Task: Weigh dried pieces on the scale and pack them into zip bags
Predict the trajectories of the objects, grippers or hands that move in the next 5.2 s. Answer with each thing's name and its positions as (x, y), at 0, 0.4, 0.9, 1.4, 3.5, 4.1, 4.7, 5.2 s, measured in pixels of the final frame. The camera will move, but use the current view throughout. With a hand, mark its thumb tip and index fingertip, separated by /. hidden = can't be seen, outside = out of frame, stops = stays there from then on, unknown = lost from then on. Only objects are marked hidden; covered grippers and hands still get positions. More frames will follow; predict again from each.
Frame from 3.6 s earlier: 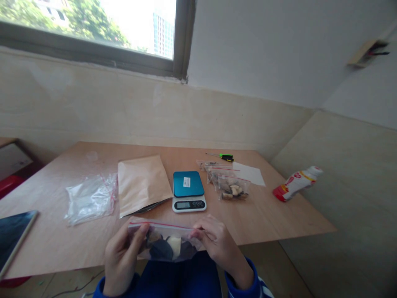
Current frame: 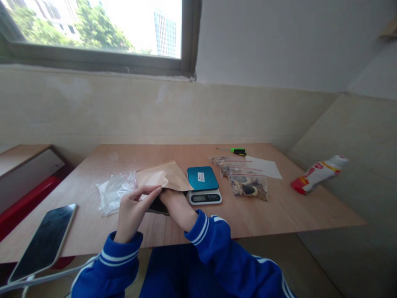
brown kraft paper pouch: (163, 180) (162, 175) (164, 174) (165, 170) (164, 178) (157, 174) (160, 174) (160, 183)
tan and brown dried pieces: hidden (163, 190) (172, 176) (208, 162) (207, 175) stops
cream oval dried piece: hidden hidden hidden hidden hidden (201, 177) (197, 177) (193, 177)
left hand: (160, 190)/(159, 189) (158, 182)/(158, 183) (162, 169)/(162, 171) (160, 165)/(158, 167) (163, 195)/(163, 192) (144, 174)/(142, 172) (152, 181)/(151, 178) (157, 204)/(160, 199)

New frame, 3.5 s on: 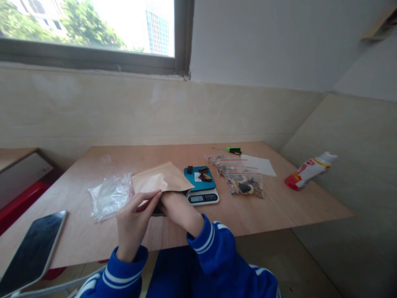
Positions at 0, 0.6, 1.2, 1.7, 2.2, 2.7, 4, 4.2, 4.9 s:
brown kraft paper pouch: (160, 180) (152, 176) (156, 176) (157, 186) (154, 184) (154, 180) (153, 181) (154, 181) (158, 188)
cream oval dried piece: hidden (198, 177) (193, 178) (190, 178) stops
left hand: (159, 198)/(159, 195) (138, 177)/(137, 175) (147, 184)/(146, 181) (153, 208)/(156, 202) (151, 204)/(152, 199) (149, 192)/(148, 188) (145, 191)/(146, 187) (147, 191)/(146, 187) (159, 212)/(163, 205)

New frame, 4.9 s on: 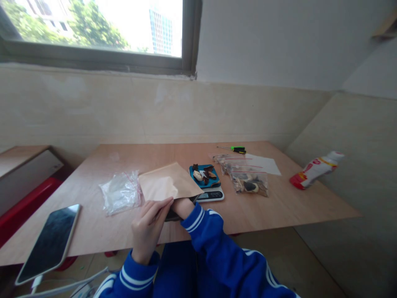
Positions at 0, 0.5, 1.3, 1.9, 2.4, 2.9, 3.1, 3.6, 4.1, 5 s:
brown kraft paper pouch: (167, 184) (166, 181) (164, 176) stops
tan dried piece: hidden hidden (175, 191) (204, 169) stops
dark flat dried piece: hidden hidden hidden hidden hidden (206, 173) (195, 182) hidden hidden hidden
left hand: (169, 206)/(173, 200) (166, 202)/(169, 198) (161, 188)/(162, 184) (158, 190)/(159, 186) (159, 188)/(159, 184) (158, 188)/(158, 184) (160, 186)/(160, 183) (158, 192)/(158, 188) (159, 195)/(159, 190) (157, 195)/(157, 191)

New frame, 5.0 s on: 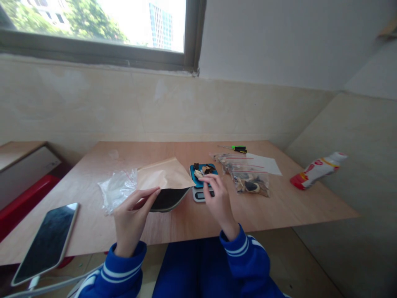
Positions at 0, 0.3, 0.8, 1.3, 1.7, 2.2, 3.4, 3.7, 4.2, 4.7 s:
clear zip bag with red seal: hidden hidden hidden hidden hidden hidden (208, 186) (211, 193) (199, 208) (199, 192)
dark brown dried piece: hidden (209, 180) (218, 179) (176, 197) hidden hidden hidden hidden hidden hidden
left hand: (158, 195)/(158, 191) (159, 195)/(159, 191) (159, 195)/(159, 191) (161, 194)/(160, 190) (162, 192)/(162, 188) (140, 198)/(138, 186) (202, 224)/(210, 220) (206, 229)/(209, 214) (197, 225)/(199, 221) (187, 201)/(191, 203)
right hand: (207, 184)/(199, 180) (208, 184)/(211, 178) (215, 179)/(219, 176) (172, 202)/(176, 192) (169, 239)/(163, 217) (187, 242)/(177, 242) (216, 207)/(211, 204) (212, 210)/(211, 215) (202, 206)/(202, 221) (218, 183)/(214, 194)

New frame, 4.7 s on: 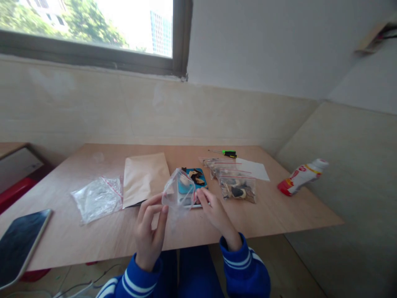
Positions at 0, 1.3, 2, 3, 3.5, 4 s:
clear zip bag with red seal: (179, 199) (178, 199) (176, 207) (170, 209) (170, 209) (162, 211)
tan and brown dried pieces: (198, 179) (181, 190) hidden hidden hidden hidden
tan dried piece: (193, 173) (193, 173) (193, 173) (195, 167) (169, 193) (163, 197)
left hand: (163, 209)/(167, 211) (175, 212)/(178, 211) (171, 212)/(172, 206) (165, 214)/(165, 217) (163, 218)/(164, 222) (158, 217)/(158, 222)
right hand: (200, 189)/(196, 200) (183, 193)/(179, 186) (187, 179)/(178, 175) (195, 173)/(193, 167) (168, 199)/(167, 189) (163, 205)/(163, 195)

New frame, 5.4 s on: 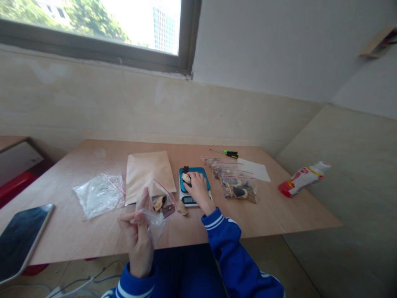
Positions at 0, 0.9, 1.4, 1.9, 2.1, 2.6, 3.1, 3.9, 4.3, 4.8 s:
clear zip bag with red seal: (156, 211) (150, 214) (153, 215) (155, 218) (153, 218) (156, 221) (164, 223) (198, 214) (192, 223) (186, 228)
cream oval dried piece: (186, 178) (150, 207) (154, 209) (157, 212) (155, 212) (158, 214) (167, 218) (192, 212) (183, 221) (181, 226)
left hand: (141, 213)/(139, 223) (130, 213)/(131, 216) (135, 213)/(135, 221) (135, 215)/(137, 221) (133, 216)/(135, 223) (136, 215)/(140, 221) (151, 209)/(155, 214) (174, 224)/(174, 219) (163, 213)/(163, 213) (152, 214)/(152, 215)
right hand: (187, 183)/(187, 176) (181, 212)/(182, 204) (175, 187)/(179, 186) (184, 171)/(183, 168) (186, 171)/(183, 169) (173, 184)/(167, 179) (181, 199)/(177, 194) (223, 204)/(215, 199) (225, 207)/(218, 206) (221, 210)/(216, 212)

